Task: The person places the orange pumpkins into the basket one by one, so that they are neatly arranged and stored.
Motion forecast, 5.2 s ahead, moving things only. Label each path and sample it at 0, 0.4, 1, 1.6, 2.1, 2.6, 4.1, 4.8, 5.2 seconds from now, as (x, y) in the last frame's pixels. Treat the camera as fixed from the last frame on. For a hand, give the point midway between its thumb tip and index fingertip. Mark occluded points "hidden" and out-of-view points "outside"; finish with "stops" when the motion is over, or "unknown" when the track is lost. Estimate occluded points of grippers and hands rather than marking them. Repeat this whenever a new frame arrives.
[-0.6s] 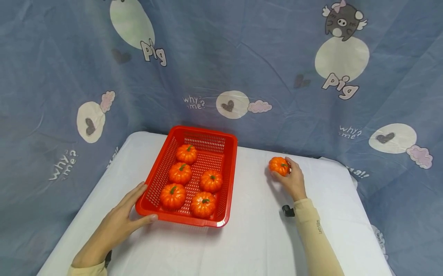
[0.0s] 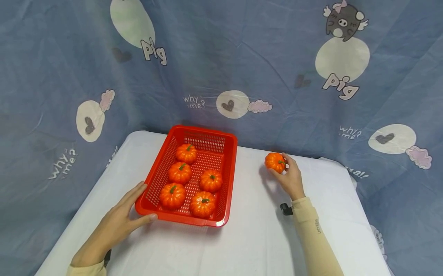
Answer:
small orange pumpkin: (276, 163) (273, 160) (269, 157) (259, 150) (247, 147) (232, 145) (216, 157) stops
right hand: (269, 161) (267, 159) (261, 155) (251, 148) (239, 146) (225, 144) (205, 158) stops

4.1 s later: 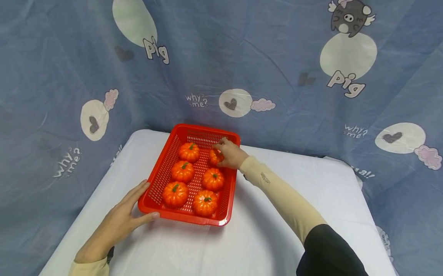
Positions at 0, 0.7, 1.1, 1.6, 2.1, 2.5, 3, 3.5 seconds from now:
right hand: (207, 157) (207, 158) (207, 158) (207, 158) (207, 157) (207, 155) (213, 160) (237, 170)

